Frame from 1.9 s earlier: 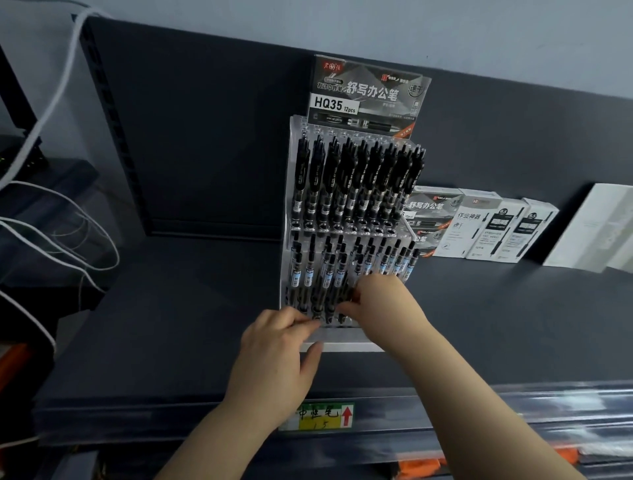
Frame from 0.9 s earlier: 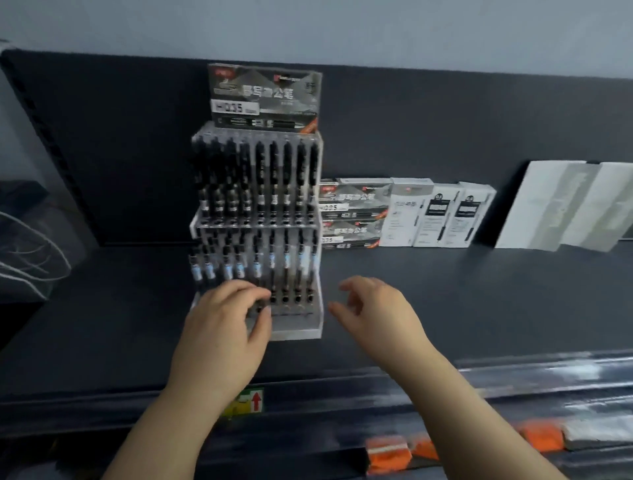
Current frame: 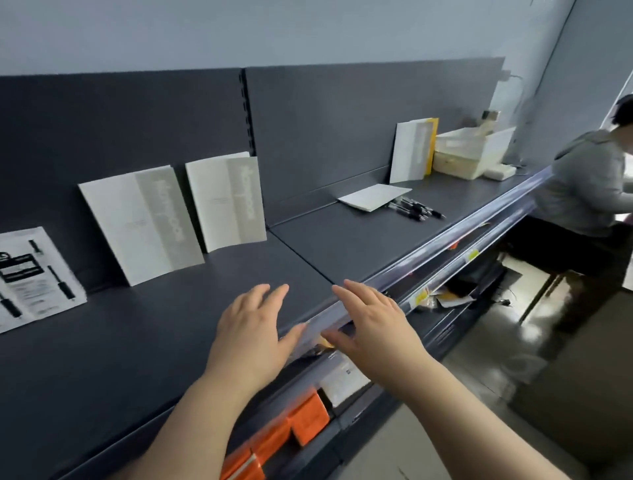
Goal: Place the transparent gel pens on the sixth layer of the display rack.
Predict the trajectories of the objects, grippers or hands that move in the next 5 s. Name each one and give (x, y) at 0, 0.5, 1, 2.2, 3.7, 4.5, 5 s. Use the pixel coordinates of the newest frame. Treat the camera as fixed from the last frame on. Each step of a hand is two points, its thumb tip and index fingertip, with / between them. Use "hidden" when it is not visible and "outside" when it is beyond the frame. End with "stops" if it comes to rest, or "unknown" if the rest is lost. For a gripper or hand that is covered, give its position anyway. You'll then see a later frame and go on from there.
bunch of transparent gel pens: (415, 209) (415, 209) (416, 205) (411, 191) outside hidden hidden
left hand: (305, 314)/(285, 271) (390, 228)/(372, 210) (413, 202)/(398, 205) (413, 188)/(410, 184) outside unknown
right hand: (319, 324)/(330, 275) (400, 233)/(402, 213) (425, 200)/(438, 205) (422, 185)/(412, 179) outside unknown

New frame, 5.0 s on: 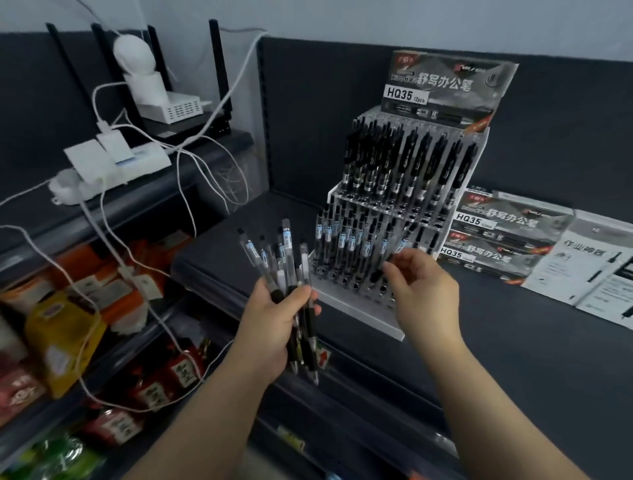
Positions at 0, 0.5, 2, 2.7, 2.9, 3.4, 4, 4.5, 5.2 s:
bunch of transparent gel pens: (291, 292) (293, 285) (297, 269) (300, 270) (301, 273) (302, 270) (308, 271) (314, 273) (321, 272)
transparent gel pen: (395, 259) (381, 260) hidden hidden hidden hidden hidden hidden hidden
transparent gel pen: hidden hidden (398, 263) (385, 258) (385, 258) hidden hidden hidden hidden
transparent gel pen: hidden hidden hidden hidden (308, 300) (388, 265) (405, 269) (399, 264) hidden
left hand: (309, 283)/(303, 275) (312, 280)/(307, 271) (318, 271)/(314, 264) (320, 269)/(320, 262) (327, 269)/(328, 264) (322, 267)/(321, 261) (329, 270)/(328, 267) (337, 269)/(339, 264) (339, 266)/(343, 277)
right hand: (388, 261)/(389, 258) (375, 268)/(375, 260) (395, 264)/(392, 269) (346, 275)/(361, 284) (298, 306)/(314, 301) (381, 275)/(383, 275) (396, 281)/(401, 279) (353, 281)/(360, 288) (428, 269)/(425, 269)

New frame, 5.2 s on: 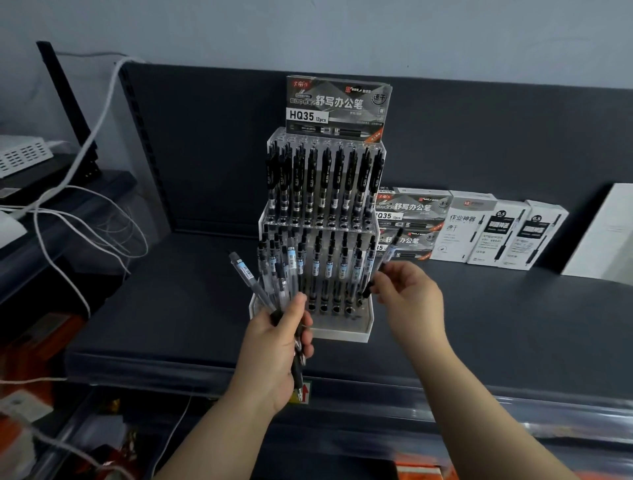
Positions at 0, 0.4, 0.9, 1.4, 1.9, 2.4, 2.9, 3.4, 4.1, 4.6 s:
bunch of transparent gel pens: (284, 307) (285, 313) (309, 324) (293, 314) (293, 319) (297, 318) (302, 320) (316, 326) (283, 320) (277, 318)
transparent gel pen: (382, 265) (368, 277) (370, 276) (370, 276) hidden hidden hidden hidden hidden hidden
transparent gel pen: hidden hidden (330, 304) (390, 265) (369, 288) (368, 288) (368, 287) (368, 287) hidden hidden
transparent gel pen: hidden hidden hidden hidden hidden hidden hidden (341, 309) (360, 287) (354, 286)
left hand: (301, 295)/(308, 304) (304, 301)/(307, 308) (330, 314)/(336, 311) (311, 304)/(318, 307) (309, 306)/(315, 306) (312, 307)/(318, 307) (320, 311)/(324, 307) (341, 323)/(343, 311) (305, 306)/(312, 307) (296, 302)/(303, 299)
right hand: (376, 270)/(375, 271) (364, 287)/(363, 285) (326, 296)/(321, 312) (386, 268)/(386, 267) (366, 293)/(367, 292) (366, 291)/(366, 296) (359, 297)/(363, 307) (331, 307)/(335, 316) (358, 286)/(355, 282) (354, 291)/(348, 291)

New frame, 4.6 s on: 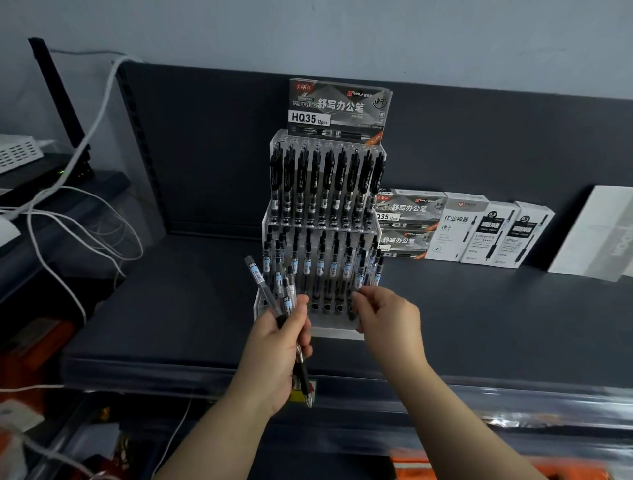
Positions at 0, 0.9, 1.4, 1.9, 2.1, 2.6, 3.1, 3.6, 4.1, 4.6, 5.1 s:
bunch of transparent gel pens: (285, 317) (267, 318) (246, 318) (234, 318) (237, 317) (243, 318) (246, 316) (262, 313) (250, 307) (244, 306) (271, 256)
transparent gel pen: hidden hidden (257, 337) (346, 276) (346, 276) (342, 286) (344, 285) (343, 286) hidden hidden hidden
transparent gel pen: hidden hidden hidden hidden hidden hidden hidden (278, 342) (343, 272) (330, 282) (328, 280)
left hand: (304, 301)/(311, 298) (286, 307)/(294, 299) (264, 304)/(279, 296) (247, 303)/(260, 297) (250, 303)/(263, 296) (258, 305)/(271, 297) (263, 305)/(277, 298) (280, 301)/(293, 292) (272, 296)/(282, 284) (268, 300)/(278, 290) (295, 256)/(304, 249)
right hand: (358, 290)/(352, 290) (332, 300)/(346, 327) (267, 335)/(257, 342) (346, 282)/(346, 279) (348, 282)/(350, 281) (344, 295)/(348, 315) (338, 300)/(351, 325) (275, 350)/(277, 349) (337, 282)/(337, 273) (331, 293)/(332, 301) (330, 291)/(333, 309)

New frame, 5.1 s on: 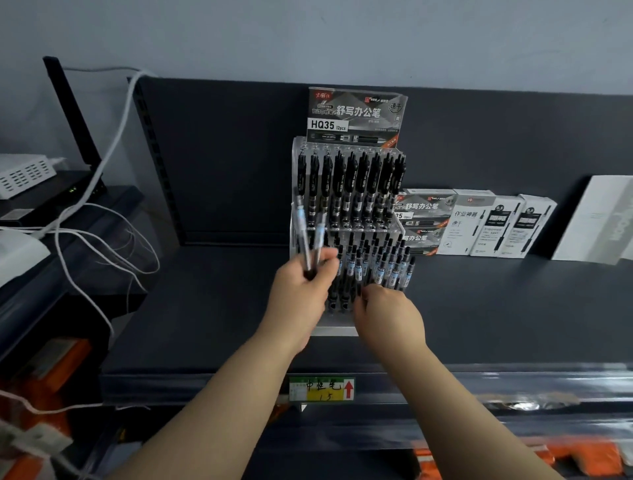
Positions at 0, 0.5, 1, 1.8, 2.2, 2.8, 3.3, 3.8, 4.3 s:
bunch of transparent gel pens: (310, 259) (349, 246) (332, 263) hidden hidden hidden hidden hidden hidden
transparent gel pen: hidden hidden hidden (341, 276) (354, 277) (352, 282) (358, 284) (358, 284) hidden
transparent gel pen: hidden hidden hidden (300, 297) (298, 294) (307, 287) (340, 274) (340, 263) (347, 271)
left hand: (333, 258)/(340, 250) (369, 248)/(369, 253) (345, 252)/(358, 261) (308, 300)/(324, 299) (304, 301)/(318, 302) (303, 292)/(317, 291) (335, 294)/(340, 285) (325, 286)/(333, 276) (297, 298)/(295, 300)
right hand: (361, 291)/(366, 307) (369, 288)/(365, 295) (375, 275)/(365, 275) (348, 251)/(351, 262) (351, 254)/(355, 254) (347, 261)/(351, 249) (340, 250)/(345, 261) (345, 235)/(342, 238) (338, 254)/(337, 246)

